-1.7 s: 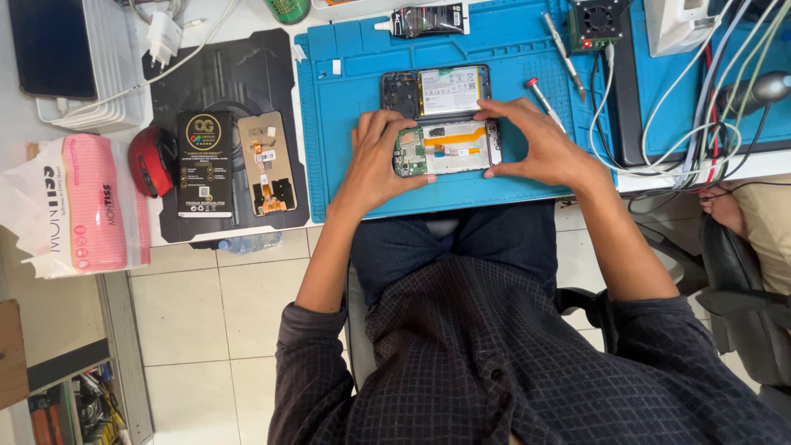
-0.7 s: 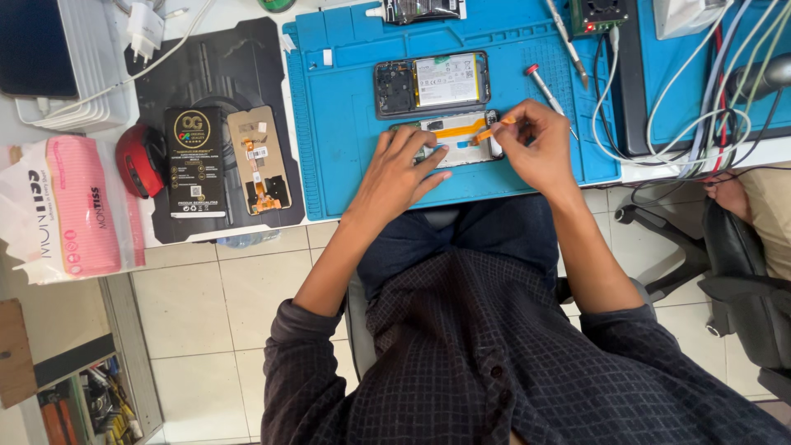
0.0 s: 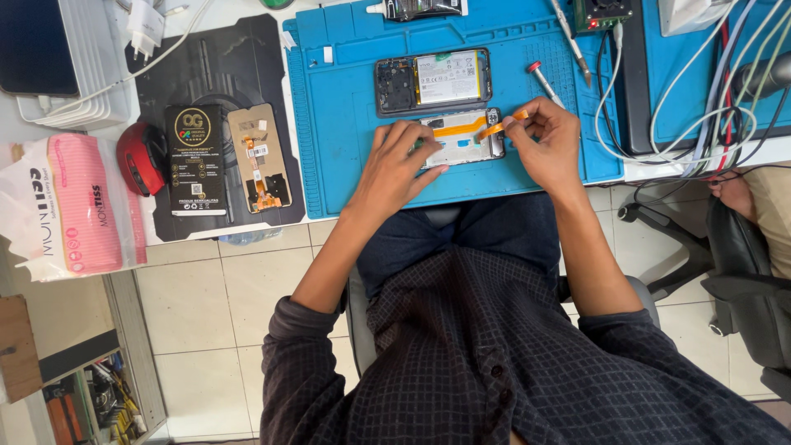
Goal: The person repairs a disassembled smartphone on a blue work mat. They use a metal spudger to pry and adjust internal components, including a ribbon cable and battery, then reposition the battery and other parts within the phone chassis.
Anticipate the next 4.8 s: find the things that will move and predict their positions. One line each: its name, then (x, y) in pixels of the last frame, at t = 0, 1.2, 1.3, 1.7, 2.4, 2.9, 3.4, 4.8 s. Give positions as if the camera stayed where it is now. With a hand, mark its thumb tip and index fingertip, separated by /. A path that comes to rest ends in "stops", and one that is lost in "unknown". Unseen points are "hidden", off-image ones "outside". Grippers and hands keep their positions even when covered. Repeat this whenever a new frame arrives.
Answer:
metal spudger: (570, 38) (570, 38) (570, 38) (570, 38) (570, 38) (562, 37) (544, 131) (503, 152)
orange ribbon cable: (498, 126) (496, 126) (496, 126) (497, 125) (463, 142) (469, 137) (473, 127) (475, 128)
left hand: (444, 171)/(438, 148) (430, 143)/(443, 147) (435, 143)/(446, 146) (435, 144)/(448, 142) (454, 146)/(456, 135) (464, 142)/(463, 135) (466, 126)/(470, 121) (472, 121)/(472, 116)
right hand: (508, 119)/(512, 122) (502, 121)/(508, 122) (501, 121)/(507, 122) (501, 120)/(507, 122) (573, 59)/(587, 46) (583, 66)/(581, 53) (508, 146)/(519, 135) (486, 156)/(486, 146)

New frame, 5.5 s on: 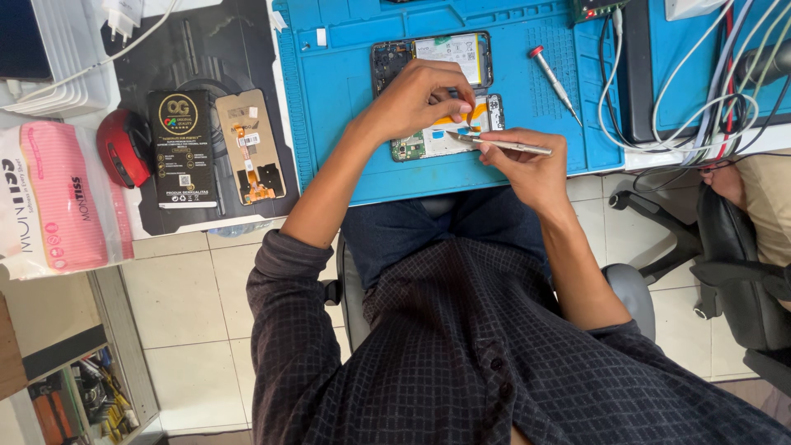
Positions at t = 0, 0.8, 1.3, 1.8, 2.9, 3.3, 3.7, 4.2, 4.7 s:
orange ribbon cable: (472, 116) (469, 117) (455, 128) (442, 128) (445, 131) (460, 126) (465, 131) (456, 130) (449, 131)
left hand: (471, 108)/(469, 104) (468, 113)/(470, 105) (443, 128)/(458, 111) (440, 138)/(461, 114) (424, 125)/(462, 107) (455, 128)/(464, 111) (462, 126)/(461, 116) (447, 134)/(456, 121) (423, 127)/(452, 119)

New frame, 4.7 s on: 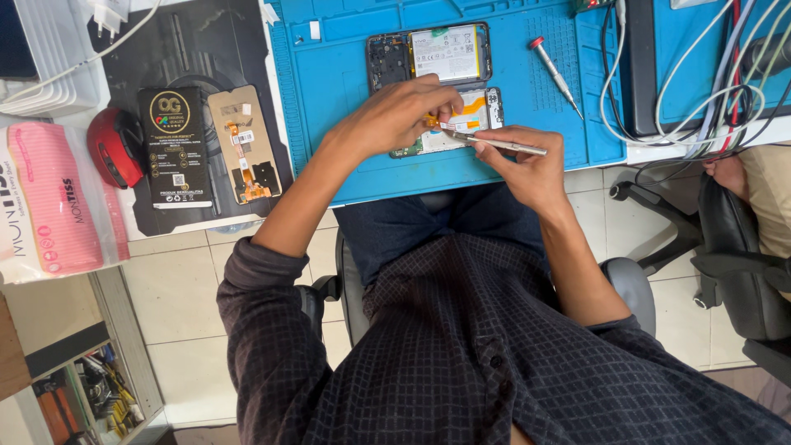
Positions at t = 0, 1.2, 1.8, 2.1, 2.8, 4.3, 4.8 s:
left hand: (421, 119)/(450, 111) (421, 119)/(446, 102) (420, 117)/(441, 103) (418, 118)/(439, 103) (414, 118)/(437, 106) (413, 120)/(432, 106) (428, 128)/(456, 84)

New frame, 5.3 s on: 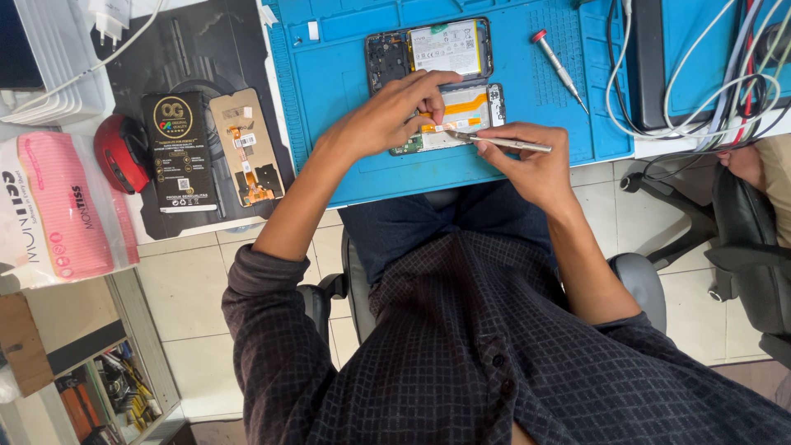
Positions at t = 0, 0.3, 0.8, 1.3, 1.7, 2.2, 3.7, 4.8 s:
metal spudger: (501, 141) (500, 140) (501, 140) (503, 144) (500, 145) (502, 144) (511, 93) (510, 112)
small blue adhesive film: hidden hidden (429, 116) (437, 84) (432, 77) (407, 69) (452, 103) (428, 103)
left hand: (427, 122)/(459, 78) (417, 118)/(453, 87) (417, 111)/(443, 87) (425, 82)/(416, 36) (421, 85)/(416, 59) (398, 78)/(386, 66) (455, 120)/(432, 90) (434, 108)/(415, 88)
right hand: (479, 146)/(479, 131) (481, 146)/(481, 131) (481, 146)/(481, 131) (483, 150)/(483, 135) (480, 151)/(481, 138) (482, 151)/(481, 137) (459, 100)/(467, 98) (455, 117)/(447, 103)

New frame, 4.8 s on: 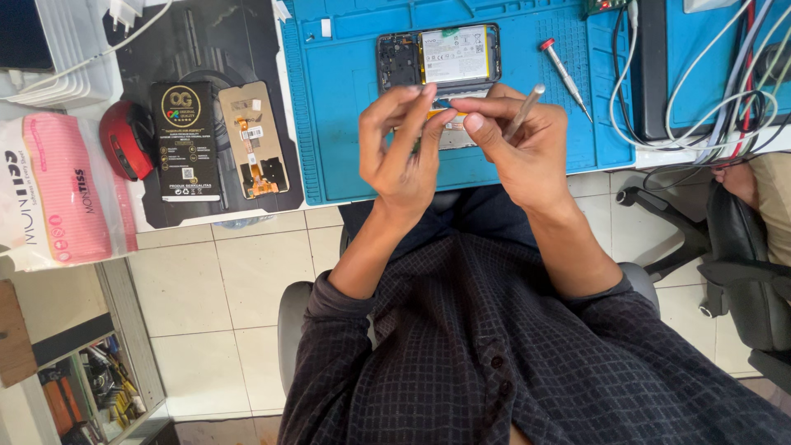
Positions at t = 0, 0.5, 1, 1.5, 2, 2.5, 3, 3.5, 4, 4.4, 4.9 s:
metal spudger: (522, 116) (505, 134) (542, 114) (473, 115) (522, 104) (523, 106) (523, 107) (523, 108) (526, 108) stops
orange ribbon cable: (456, 125) (456, 125) (456, 125) (444, 115) (492, 108) (497, 105) (496, 104) (495, 104) (499, 106) (504, 108) (505, 109)
small blue adhesive film: (442, 104) (438, 106) hidden hidden hidden (358, 99) stops
left hand: (447, 109)/(431, 88) (439, 111)/(433, 101) (404, 101)/(414, 103) (356, 88)/(352, 88) (388, 121)/(412, 102) (437, 156)/(444, 130) (435, 159)/(454, 130) (450, 155)/(462, 129) (470, 135)/(476, 122) (470, 137)/(475, 126) (469, 134)/(471, 126)
right hand: (468, 119)/(460, 105) (452, 131)/(452, 101) (485, 108)/(484, 81) (460, 119)/(463, 107) (499, 110)/(512, 114) (499, 109)/(506, 112) (497, 109)/(504, 111) (497, 108)/(504, 110) (501, 108)/(510, 112) (506, 108)/(516, 113) (508, 108)/(517, 111)

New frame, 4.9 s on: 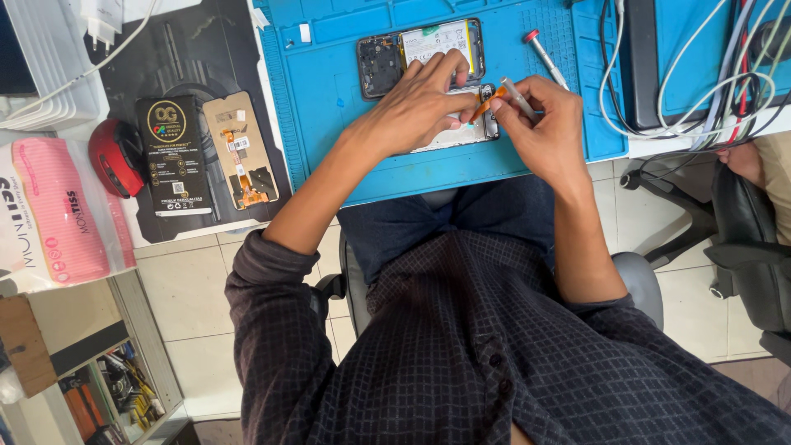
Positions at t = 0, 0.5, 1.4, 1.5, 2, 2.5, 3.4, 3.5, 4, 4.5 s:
metal spudger: (520, 100) (520, 102) (520, 155) (519, 152) (512, 150) stops
orange ribbon cable: (487, 105) (489, 103) (500, 96) (500, 96) (500, 92) (500, 90) stops
left hand: (458, 130)/(459, 122) (467, 125)/(471, 120) (474, 119)/(477, 110) (475, 118)/(478, 110) (474, 117)/(477, 108) stops
right hand: (496, 101)/(506, 104) (495, 102)/(504, 106) (503, 144)/(502, 139) (498, 140)/(500, 135) (492, 140)/(497, 133) stops

